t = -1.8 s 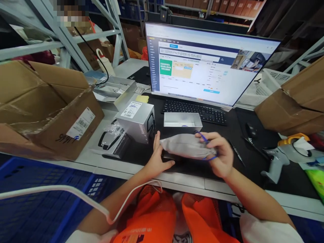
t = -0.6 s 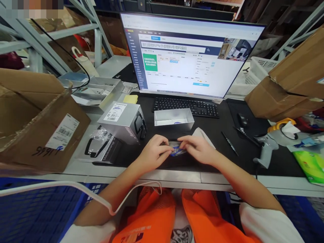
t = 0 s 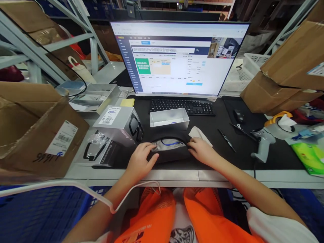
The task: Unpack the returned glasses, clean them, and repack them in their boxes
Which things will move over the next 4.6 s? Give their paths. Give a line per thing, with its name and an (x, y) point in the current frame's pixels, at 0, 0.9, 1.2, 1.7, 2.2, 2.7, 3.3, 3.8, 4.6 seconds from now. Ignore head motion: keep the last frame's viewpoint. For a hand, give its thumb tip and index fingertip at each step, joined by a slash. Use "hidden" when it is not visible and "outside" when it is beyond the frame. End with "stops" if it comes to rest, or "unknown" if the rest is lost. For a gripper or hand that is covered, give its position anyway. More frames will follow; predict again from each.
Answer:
black zippered glasses case: (171, 152) (180, 150) (178, 149) (177, 148) (187, 127) (190, 125) (191, 127) (186, 131) (177, 147)
left hand: (156, 152)/(156, 146) (171, 161)/(175, 137) (178, 152)/(175, 148) (168, 143)/(173, 134) (154, 118)/(165, 114) (162, 114)/(170, 114) (159, 119)/(168, 122) (162, 127)/(167, 127) (177, 142)/(170, 148)
right hand: (189, 149)/(187, 147) (186, 146)/(193, 154) (164, 152)/(170, 152) (184, 147)/(184, 146) (209, 127)/(208, 126) (208, 127)/(208, 126) (212, 128)/(213, 129) (204, 133)/(207, 132) (176, 156)/(175, 135)

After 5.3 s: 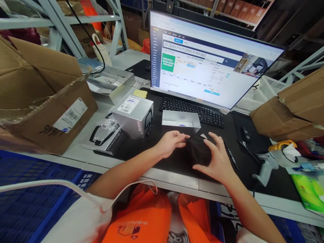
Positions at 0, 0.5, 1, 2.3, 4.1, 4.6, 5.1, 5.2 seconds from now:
black zippered glasses case: (198, 151) (231, 133) (192, 138) (186, 137) (202, 137) (193, 138) (190, 141) (196, 144)
silver inner box tray: (181, 120) (183, 126) (182, 152) (186, 158) (191, 140) (190, 145) (188, 148) (194, 150)
silver glasses box sleeve: (133, 116) (133, 116) (133, 116) (133, 116) hidden (162, 115) (157, 115) (158, 116)
left hand: (188, 135)/(180, 139) (171, 137)/(171, 138) (174, 151)/(169, 130) (174, 143)/(163, 124) unknown
right hand: (195, 162)/(203, 142) (226, 141)/(249, 127) (195, 133)/(189, 119) (206, 139)/(200, 131) (195, 149)/(204, 131) (189, 151)/(196, 135) (191, 152)/(201, 134) (208, 151)/(220, 137)

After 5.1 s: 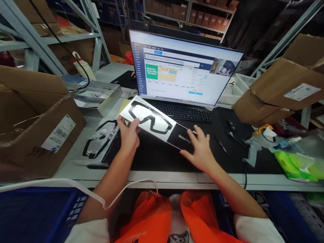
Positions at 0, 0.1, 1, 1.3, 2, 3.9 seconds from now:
silver glasses box sleeve: (148, 119) (150, 120) (161, 123) (160, 122) (159, 129) (176, 126)
white cleaning cloth: hidden hidden (206, 140) (206, 140) (206, 140) (307, 159)
left hand: (139, 119)/(127, 114) (140, 119)/(130, 115) (167, 145)/(166, 139) (163, 140)/(164, 133) (172, 152)/(168, 147) (174, 146)/(159, 121)
right hand: (185, 148)/(191, 130) (200, 144)/(208, 130) (191, 132)/(181, 135) (185, 143)/(183, 133) (195, 132)/(175, 136) (316, 153)/(316, 145)

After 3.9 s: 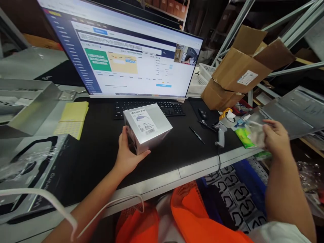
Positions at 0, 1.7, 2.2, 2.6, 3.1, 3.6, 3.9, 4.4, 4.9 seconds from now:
silver glasses box sleeve: (147, 128) (144, 130) (140, 130) (138, 129) (135, 130) stops
white cleaning cloth: (256, 132) (201, 116) stops
yellow sticker sheet: (72, 119) hidden (73, 112) (48, 102) (43, 58) (102, 54) (119, 61) (123, 64) (124, 63)
right hand: (261, 127)/(260, 121) (142, 126)/(141, 128) (143, 124)/(139, 128) (144, 123)/(141, 129) (155, 100)/(151, 100) (116, 103)/(120, 107) (121, 104)/(123, 108) (126, 106)/(124, 108) (127, 106)/(124, 108)

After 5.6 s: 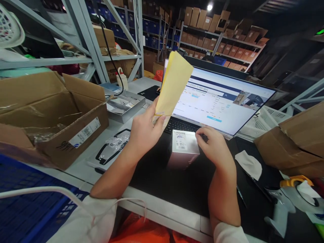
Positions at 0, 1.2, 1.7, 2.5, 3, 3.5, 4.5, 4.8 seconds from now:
yellow sticker sheet: (172, 88) hidden (144, 118) (143, 121) stops
right hand: (198, 135)/(195, 137) (208, 150)/(214, 153) (208, 153)/(214, 157) (192, 158)/(206, 155) (189, 159)/(201, 156) (189, 161)/(201, 158) (189, 161)/(204, 155) (189, 154)/(203, 153)

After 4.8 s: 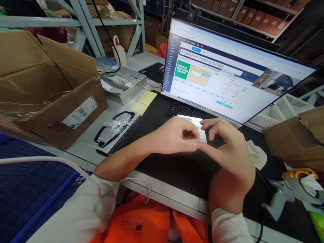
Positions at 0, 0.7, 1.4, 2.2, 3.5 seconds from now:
grey barcode scanner: (278, 199) (278, 199) (278, 199) (278, 199) (289, 215)
left hand: (198, 145)/(195, 147) (196, 138)/(195, 142) (194, 135)/(194, 137) (189, 153)/(202, 123) (179, 157)/(174, 128)
right hand: (195, 144)/(213, 144) (196, 139)/(217, 143) (197, 137)/(214, 140) (198, 131)/(197, 126) (275, 195)/(271, 185)

